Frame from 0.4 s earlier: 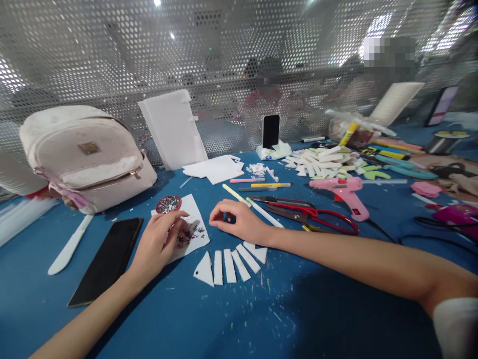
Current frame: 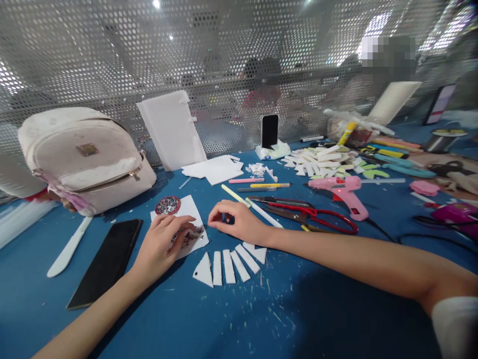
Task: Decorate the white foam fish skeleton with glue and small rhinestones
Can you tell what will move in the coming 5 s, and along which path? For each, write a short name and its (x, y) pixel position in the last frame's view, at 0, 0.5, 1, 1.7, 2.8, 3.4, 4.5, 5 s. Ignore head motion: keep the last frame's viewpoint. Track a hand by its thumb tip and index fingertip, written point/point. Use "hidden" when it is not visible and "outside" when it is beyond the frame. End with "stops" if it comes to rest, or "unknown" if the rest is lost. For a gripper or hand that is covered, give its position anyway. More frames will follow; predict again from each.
left hand: (184, 230)/(195, 222) (186, 230)/(197, 224) (186, 230)/(197, 225) (186, 231)/(197, 226) (188, 231)/(194, 221) (200, 227)/(198, 217) (196, 227)/(190, 216) (195, 227)/(189, 216)
right hand: (210, 224)/(211, 226) (210, 225)/(211, 227) (211, 225)/(211, 227) (211, 225)/(211, 227) (210, 226)/(211, 227) (213, 220)/(214, 222) (216, 225)/(219, 226) (217, 225)/(222, 226)

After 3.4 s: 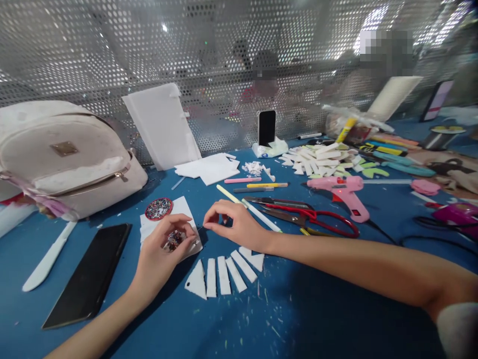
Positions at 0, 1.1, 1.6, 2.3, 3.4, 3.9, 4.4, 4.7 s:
left hand: (192, 233)/(190, 222) (187, 233)/(181, 221) stops
right hand: (206, 225)/(207, 228) (210, 230)/(213, 232) (211, 230)/(216, 232) stops

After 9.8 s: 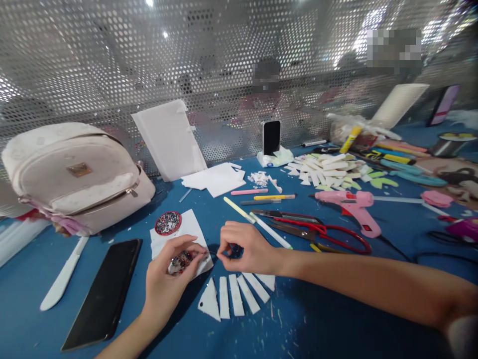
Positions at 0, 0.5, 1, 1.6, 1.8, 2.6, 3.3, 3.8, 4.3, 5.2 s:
thin clear beading line: (215, 254) (215, 257) (212, 258) (213, 256) (213, 256) (215, 238) stops
left hand: (199, 254)/(194, 240) (199, 255)/(196, 243) (205, 258)/(203, 250) (204, 258)/(207, 248) (204, 259)/(207, 252) (186, 241)/(186, 236) (198, 248)/(198, 254) (199, 251)/(202, 253) (195, 248)/(197, 253) (197, 247)/(203, 246)
right hand: (222, 253)/(228, 257) (222, 255)/(226, 258) (216, 257)/(220, 259) (213, 264)/(216, 253) (214, 262)/(217, 254) (217, 237)/(219, 239) (218, 235)/(219, 238) (218, 238)/(219, 241) stops

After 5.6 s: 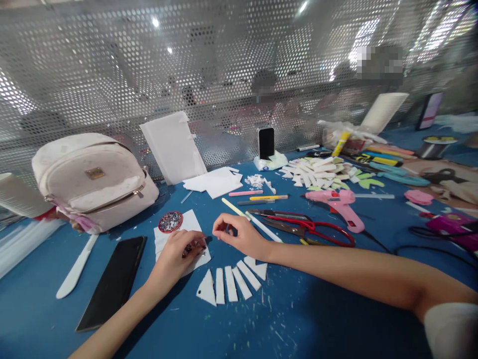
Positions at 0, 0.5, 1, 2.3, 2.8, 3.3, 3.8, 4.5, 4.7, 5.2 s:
thin clear beading line: (211, 233) (212, 233) (211, 234) (213, 231) (218, 227) (217, 224) (217, 225) stops
left hand: (201, 244)/(205, 241) (194, 242)/(202, 239) (199, 245)/(205, 239) (200, 241)/(199, 232) (197, 243)/(195, 233) (194, 241)/(188, 231) (197, 242)/(189, 231) (195, 240)/(188, 231) (194, 240)/(188, 232) (192, 239)/(188, 231)
right hand: (215, 233)/(216, 235) (215, 233)/(216, 235) (215, 233)/(216, 236) (215, 230)/(217, 232) (221, 225)/(222, 229) (221, 222)/(222, 227) (221, 224)/(221, 228) (221, 223)/(221, 228) (220, 224)/(222, 229) (218, 227)/(220, 231)

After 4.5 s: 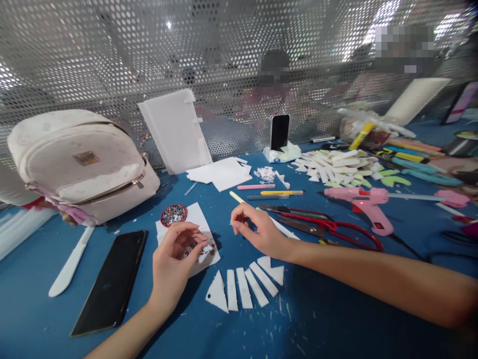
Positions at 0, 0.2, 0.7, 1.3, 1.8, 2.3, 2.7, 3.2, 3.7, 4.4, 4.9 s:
thin clear beading line: (229, 223) (229, 224) (227, 226) (223, 238) (221, 250) (224, 238) (219, 233) (224, 229) (228, 225) (231, 231) (231, 231)
left hand: (204, 239)/(196, 229) (203, 240)/(196, 230) (200, 238)/(196, 228) (206, 242)/(203, 228) (216, 252)/(216, 238) (213, 249)/(211, 237) (210, 243)/(202, 224) (212, 244)/(200, 219) (209, 240)/(196, 217) (203, 240)/(189, 217) (202, 239)/(188, 218)
right hand: (234, 222)/(234, 226) (233, 223)/(235, 227) (231, 225)/(233, 229) (227, 238)/(228, 239) (224, 253)/(223, 250) (229, 235)/(228, 239) (228, 232)/(221, 233) (227, 227)/(227, 229) (231, 224)/(233, 227) (236, 230)/(238, 233) (236, 231)/(238, 234)

